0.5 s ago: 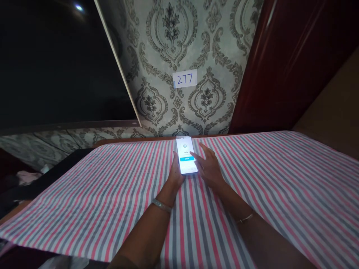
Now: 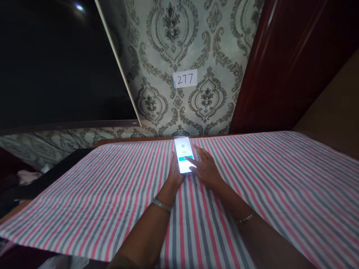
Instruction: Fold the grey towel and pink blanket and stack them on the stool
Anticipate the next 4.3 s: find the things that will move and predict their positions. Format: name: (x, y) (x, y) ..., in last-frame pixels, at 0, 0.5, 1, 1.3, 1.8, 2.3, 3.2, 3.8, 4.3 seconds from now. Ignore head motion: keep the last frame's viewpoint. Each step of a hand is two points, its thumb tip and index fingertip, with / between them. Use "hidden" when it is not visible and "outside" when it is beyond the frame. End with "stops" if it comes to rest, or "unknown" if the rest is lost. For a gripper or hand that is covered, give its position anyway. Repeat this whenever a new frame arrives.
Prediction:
left hand: (173, 151)/(186, 147) (174, 151)/(186, 147) (175, 151)/(188, 148) (176, 151)/(189, 148) (175, 151)/(188, 147) (184, 156)/(188, 153) (188, 160)/(189, 156) (180, 152)/(188, 150) (176, 151)/(187, 147)
right hand: (190, 166)/(185, 156) (194, 161)/(190, 152) (195, 160)/(191, 152) (195, 160)/(190, 152) (194, 161)/(189, 153) (195, 160)/(190, 153) (196, 160)/(191, 151) (195, 161)/(190, 153) (193, 163)/(189, 155)

